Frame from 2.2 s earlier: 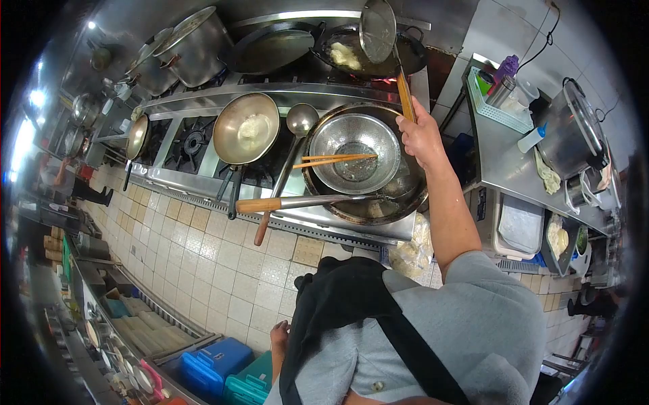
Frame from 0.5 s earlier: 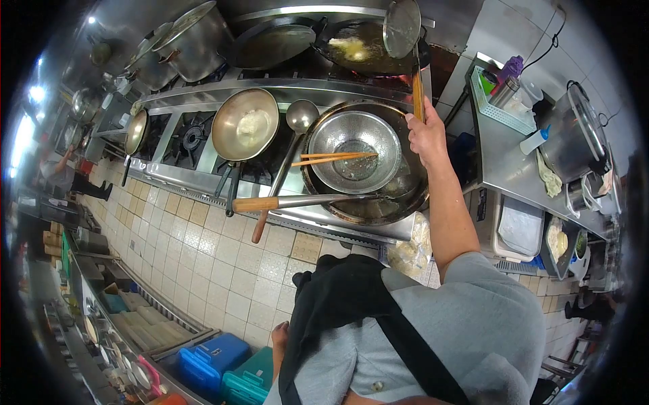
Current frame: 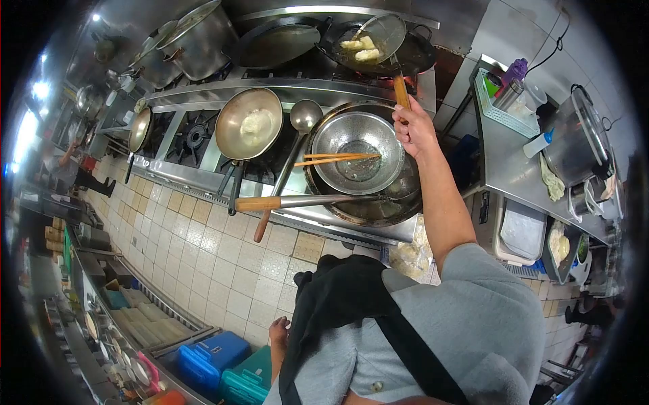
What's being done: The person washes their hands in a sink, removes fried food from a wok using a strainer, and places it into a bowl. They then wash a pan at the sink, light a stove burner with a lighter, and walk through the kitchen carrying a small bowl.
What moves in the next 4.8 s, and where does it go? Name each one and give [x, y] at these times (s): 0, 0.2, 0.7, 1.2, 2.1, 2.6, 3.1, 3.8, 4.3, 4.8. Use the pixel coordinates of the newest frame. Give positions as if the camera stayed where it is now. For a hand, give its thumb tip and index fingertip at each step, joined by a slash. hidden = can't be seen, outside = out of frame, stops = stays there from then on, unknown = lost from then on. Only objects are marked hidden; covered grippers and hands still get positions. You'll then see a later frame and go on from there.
mesh strainer with wooden handle: [382, 43] [374, 39] [363, 31] [388, 26] [419, 39] [384, 47] [371, 54] [384, 54] stops
left hand: [285, 318]/[286, 317] [286, 322]/[287, 322] [287, 319]/[287, 320] [288, 319]/[286, 319] [291, 323]/[285, 319] [285, 320]/[287, 320] [288, 322]/[288, 323] [290, 323]/[288, 321] [277, 319]/[274, 316] [241, 294]/[242, 293]
right hand: [398, 109]/[399, 96] [396, 114]/[400, 96] [397, 125]/[406, 99] [415, 126]/[426, 100] [424, 122]/[435, 105] [399, 106]/[398, 99] [409, 96]/[401, 97] [405, 89]/[397, 90] [461, 160]/[458, 154] [381, 340]/[380, 329]

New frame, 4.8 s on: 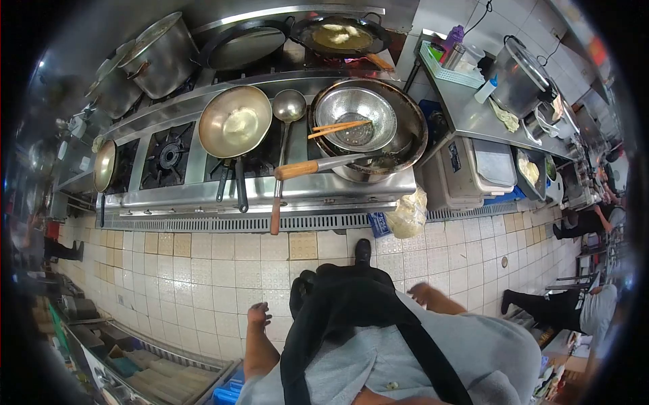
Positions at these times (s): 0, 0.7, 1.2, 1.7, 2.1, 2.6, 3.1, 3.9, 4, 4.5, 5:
left hand: [266, 304]/[265, 304] [300, 326]/[299, 327] [298, 338]/[297, 337] [276, 351]/[272, 345] [271, 372]/[269, 363] [270, 345]/[269, 342] [271, 352]/[271, 350] stops
right hand: [413, 299]/[407, 290] [411, 282]/[412, 276] [420, 351]/[422, 349] [391, 329]/[394, 322] [388, 350]/[390, 347] [390, 350]/[392, 345] [390, 353]/[390, 352] [391, 351]/[393, 347] [391, 351]/[393, 347] [391, 349]/[394, 345] [391, 345]/[393, 340]

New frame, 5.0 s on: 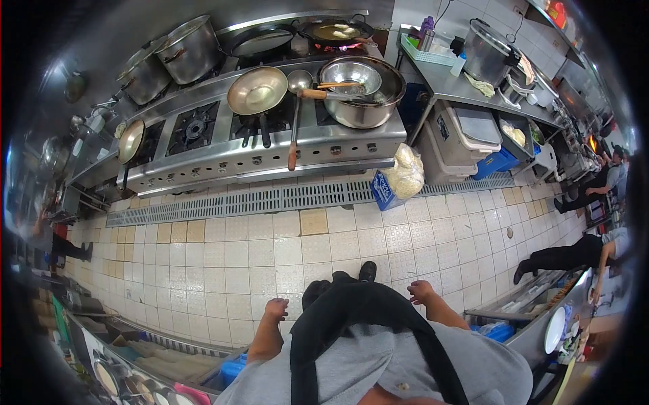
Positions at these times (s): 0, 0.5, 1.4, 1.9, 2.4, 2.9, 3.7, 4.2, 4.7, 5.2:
mesh strainer with wooden handle: [339, 34] [339, 34] [339, 34] [339, 34] [339, 34] [339, 34] [339, 34] [348, 24] [361, 15] [338, 29]
left hand: [288, 300]/[287, 302] [285, 300]/[285, 302] [292, 291]/[293, 294] [318, 284]/[316, 279] [311, 259]/[309, 263] [285, 202]/[283, 205] [310, 239]/[309, 242] [313, 241]/[310, 242] [307, 220]/[303, 223] [308, 229]/[306, 235]
right hand: [408, 291]/[409, 287] [404, 293]/[406, 292] [411, 272]/[412, 270] [430, 259]/[429, 258] [424, 243]/[424, 246] [414, 163]/[413, 166] [377, 39]/[368, 47] [370, 39]/[370, 38] [380, 39]/[378, 35] [362, 42]/[360, 42]

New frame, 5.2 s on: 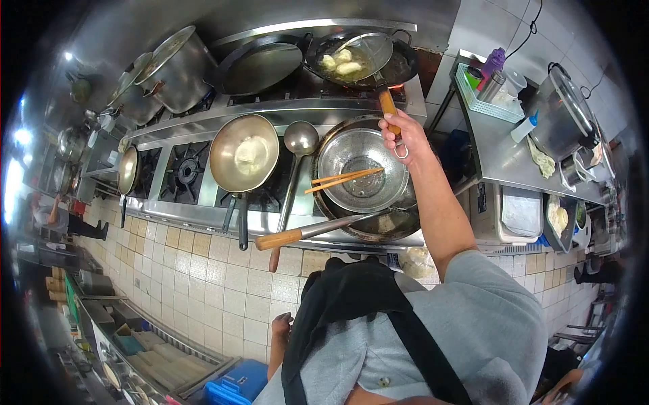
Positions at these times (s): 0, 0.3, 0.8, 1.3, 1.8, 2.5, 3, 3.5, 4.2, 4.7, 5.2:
mesh strainer with wooden handle: [366, 59] [357, 49] [343, 37] [381, 39] [363, 52] [365, 36] [411, 44] [374, 59] [381, 57] [365, 64] [355, 64]
right hand: [388, 116]/[387, 112] [382, 120]/[380, 113] [381, 124]/[380, 99] [390, 115]/[393, 97] [387, 115]/[385, 108] [398, 129]/[401, 103] [414, 112]/[419, 97] [397, 115]/[396, 109] [417, 120]/[412, 112] [382, 110]/[384, 110] [387, 108]/[383, 110]

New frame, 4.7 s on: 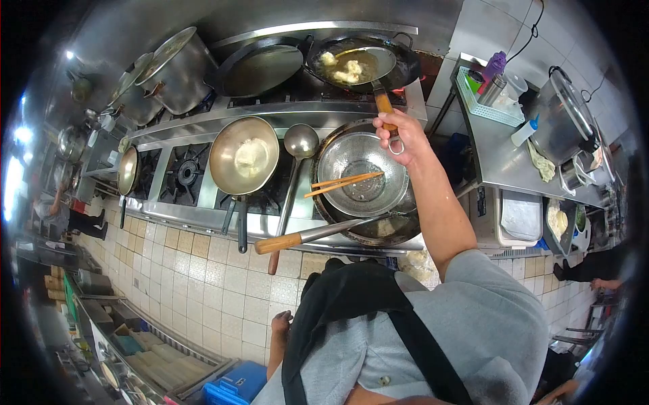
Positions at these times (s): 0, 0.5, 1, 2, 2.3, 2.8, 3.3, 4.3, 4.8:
mesh strainer with wooden handle: [366, 67] [356, 67] [363, 56] [363, 151] [370, 173] [363, 163] stops
left hand: [289, 311]/[289, 311] [290, 317]/[287, 314] [282, 310]/[281, 308] [275, 299]/[274, 302] [308, 279]/[305, 275] [372, 253]/[361, 247] [380, 250]/[377, 248] [383, 250]/[380, 249] [376, 244]/[373, 244]
right hand: [383, 114]/[384, 114] [387, 113]/[383, 115] [400, 114]/[396, 109] [411, 300]/[407, 269] [431, 309]/[423, 286] [464, 315]/[455, 308] [453, 355]/[451, 356] [401, 384]/[400, 382] [374, 392]/[371, 392]

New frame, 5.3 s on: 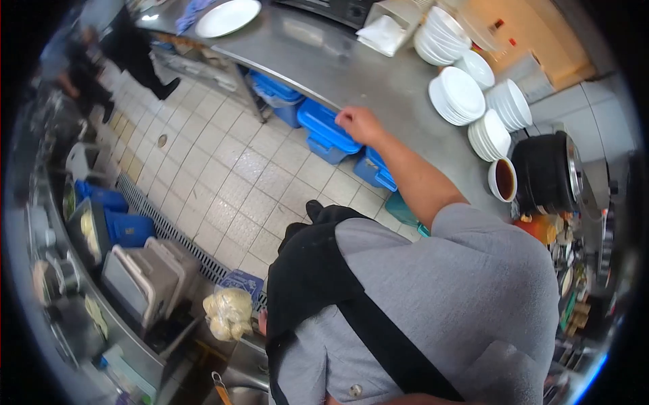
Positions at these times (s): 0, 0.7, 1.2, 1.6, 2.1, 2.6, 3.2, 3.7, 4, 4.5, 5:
small white square bowl: [497, 133] [496, 129] [463, 55] [248, 244] [297, 372] [335, 383] [436, 301] [454, 314] [462, 306] [474, 315] [501, 349]
left hand: [264, 310]/[269, 313] [244, 256]/[243, 252] [248, 236]/[246, 235] [227, 268]/[243, 250] [304, 372]/[294, 359] [354, 385]/[342, 388] [444, 308]/[444, 304] [460, 307]/[465, 312] [464, 306]/[467, 306] [476, 314]/[479, 311] [505, 346]/[508, 345]
right hand: [340, 122]/[343, 122] [489, 128]/[490, 131] [486, 66]/[480, 63] [260, 218]/[265, 218] [308, 371]/[305, 371] [301, 393]/[299, 391] [366, 400]/[364, 398] [420, 394]/[418, 393] [434, 404]/[433, 403] [479, 398]/[478, 397] outside

